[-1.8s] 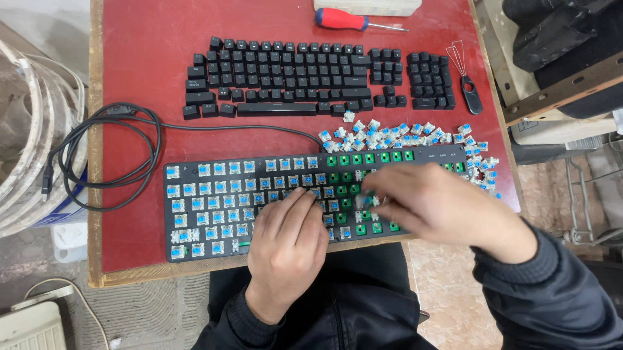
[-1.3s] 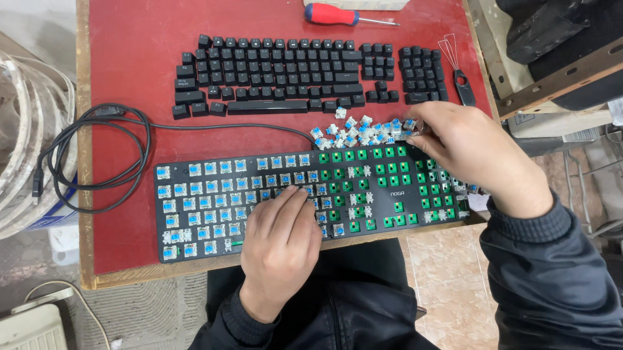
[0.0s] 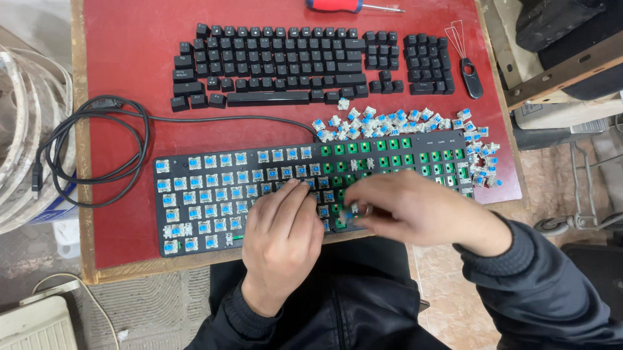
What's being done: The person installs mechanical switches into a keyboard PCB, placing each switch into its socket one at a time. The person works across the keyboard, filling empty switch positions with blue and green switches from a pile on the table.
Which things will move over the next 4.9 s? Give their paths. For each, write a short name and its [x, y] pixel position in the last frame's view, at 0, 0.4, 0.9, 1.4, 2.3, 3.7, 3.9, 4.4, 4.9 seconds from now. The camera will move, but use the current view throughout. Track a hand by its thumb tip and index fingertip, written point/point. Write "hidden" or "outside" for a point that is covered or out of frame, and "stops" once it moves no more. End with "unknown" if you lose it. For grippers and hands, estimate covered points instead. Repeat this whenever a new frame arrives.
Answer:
small metal switch puller: [358, 209] [403, 118] [340, 203] [339, 196] [357, 161] [320, 145] [316, 149] [294, 124] [303, 126]
blue keyboard switch: [348, 214] [391, 123] hidden hidden hidden hidden hidden hidden hidden
blue keyboard switch: [306, 152] [306, 152] [306, 152] [306, 152] [306, 152] [306, 152] [307, 151] [285, 135] [276, 130]
left hand: [309, 204]/[313, 202] [310, 205]/[314, 201] [295, 212]/[311, 203] [266, 203]/[276, 196] [268, 204]/[278, 199] stops
right hand: [354, 225]/[349, 207] [399, 128]/[397, 112] [343, 211]/[339, 191] [341, 205]/[334, 192] [351, 175]/[345, 152] [323, 160]/[317, 143] [317, 162]/[313, 144] [295, 137]/[290, 122] [302, 161]/[306, 148]

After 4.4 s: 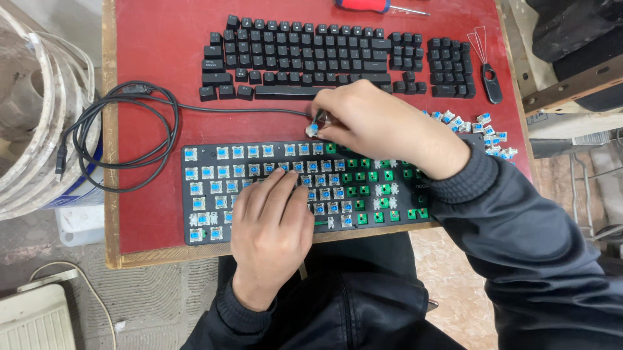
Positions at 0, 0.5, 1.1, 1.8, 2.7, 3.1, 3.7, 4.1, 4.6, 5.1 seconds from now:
small metal switch puller: [320, 119] [329, 121] [339, 125] [352, 147] [342, 150] [338, 151] [317, 122] [350, 186] [394, 273] [377, 276]
blue keyboard switch: [317, 149] [319, 148] [328, 132] [329, 132] [329, 132] hidden hidden hidden hidden hidden
blue keyboard switch: [326, 165] [326, 165] [326, 165] [326, 165] [327, 165] [328, 164] [309, 128] hidden hidden hidden
right hand: [320, 132]/[316, 117] [325, 156]/[330, 144] [339, 140]/[332, 121] [344, 164]/[344, 154] [334, 176]/[343, 168] [334, 167]/[332, 159] [318, 133]/[312, 120] [365, 170]/[345, 145] [390, 282]/[378, 252] [371, 285]/[363, 268]

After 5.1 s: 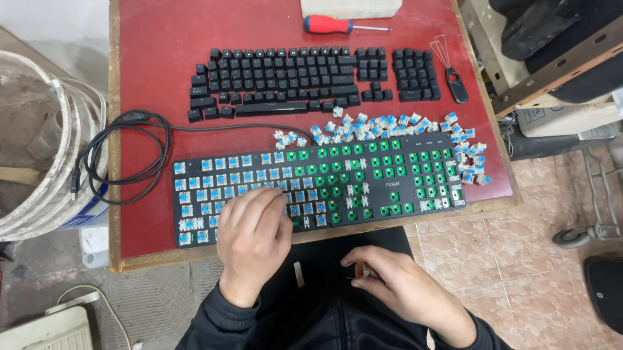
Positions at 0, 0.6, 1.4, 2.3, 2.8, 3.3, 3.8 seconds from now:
small metal switch puller: [358, 272] [366, 245] [322, 186] [312, 130] [328, 191] [331, 179] [332, 128]
blue keyboard switch: [308, 182] [308, 182] [311, 183] [302, 137] [303, 139] [303, 139] hidden
blue keyboard switch: [312, 194] [312, 194] [312, 194] [312, 194] [317, 192] [318, 182] [321, 133]
right hand: [353, 281]/[345, 265] [366, 259]/[356, 233] [319, 196]/[315, 175] [312, 143]/[302, 125] [324, 202]/[319, 183] [325, 192]/[323, 176] [323, 140]/[314, 123]

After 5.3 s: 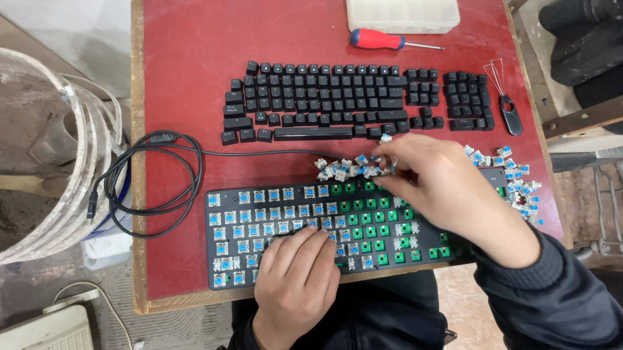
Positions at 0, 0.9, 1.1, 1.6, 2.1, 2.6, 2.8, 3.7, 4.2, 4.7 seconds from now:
small metal switch puller: [386, 165] [392, 241] [388, 171] [382, 200] [364, 254] [373, 263] [361, 195] [355, 239] [363, 223] [322, 164]
blue keyboard switch: [367, 262] [378, 245] [374, 174] hidden hidden hidden hidden hidden hidden hidden
blue keyboard switch: [353, 249] [353, 249] [353, 249] [353, 249] [353, 249] [361, 258] [344, 198] hidden hidden hidden
blue keyboard switch: [345, 234] [345, 234] [345, 234] [345, 234] [345, 234] [345, 234] [345, 234] [344, 234] [348, 231] [310, 175]
right hand: [379, 181]/[376, 157] [383, 256]/[381, 238] [381, 185]/[379, 166] [374, 216]/[368, 189] [363, 262]/[355, 244] [373, 273]/[364, 255] [353, 210]/[353, 193] [356, 245]/[349, 225] [354, 239]/[356, 223] [320, 177]/[310, 163]

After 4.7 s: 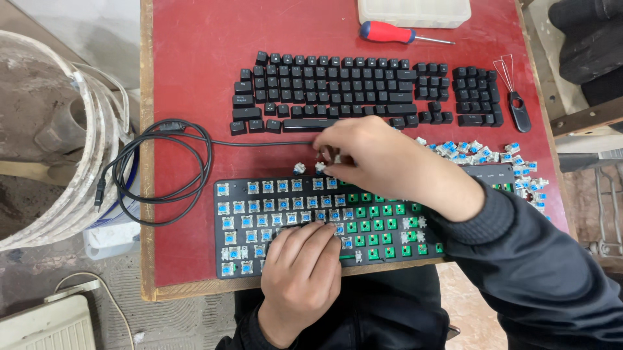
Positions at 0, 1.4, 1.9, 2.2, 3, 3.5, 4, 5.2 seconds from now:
small metal switch puller: [330, 156] [347, 161] [352, 195] [352, 165] [344, 178] [342, 191] [332, 164] [329, 185]
blue keyboard switch: [348, 213] [334, 166] hidden hidden hidden hidden hidden hidden
blue keyboard switch: [340, 200] [340, 200] [341, 198] [338, 175] hidden hidden hidden hidden
blue keyboard switch: [332, 183] [332, 183] [332, 183] [332, 183] [333, 182] [332, 183] [319, 167] hidden
right hand: [328, 169]/[319, 155] [340, 180]/[336, 158] [347, 208]/[343, 195] [344, 183]/[340, 168] [337, 190]/[336, 184] [345, 197]/[340, 186] [330, 180]/[318, 158] [328, 191]/[333, 183]

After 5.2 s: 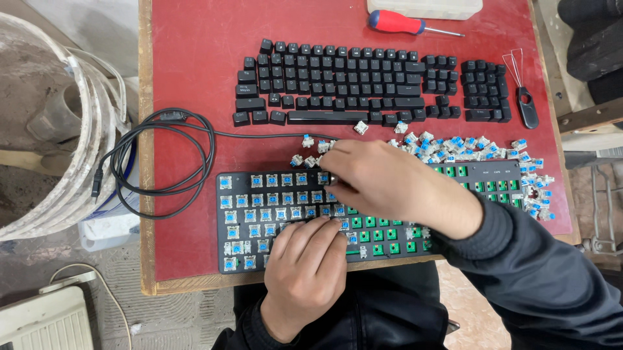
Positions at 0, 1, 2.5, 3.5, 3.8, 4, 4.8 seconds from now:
small metal switch puller: [333, 181] hidden [353, 201] [354, 227] [358, 218] [370, 200] [367, 245]
blue keyboard switch: [344, 224] [344, 224] [344, 224] [343, 222] [345, 224] [352, 205] hidden
left hand: [337, 239]/[343, 240] [337, 245]/[341, 251] [336, 244]/[342, 248] [330, 252]/[337, 260] stops
right hand: [332, 187]/[337, 179] [336, 206]/[348, 201] [348, 216]/[350, 211] [353, 237]/[349, 221] [356, 233]/[365, 225] [356, 211]/[364, 206] [369, 253]/[362, 234]

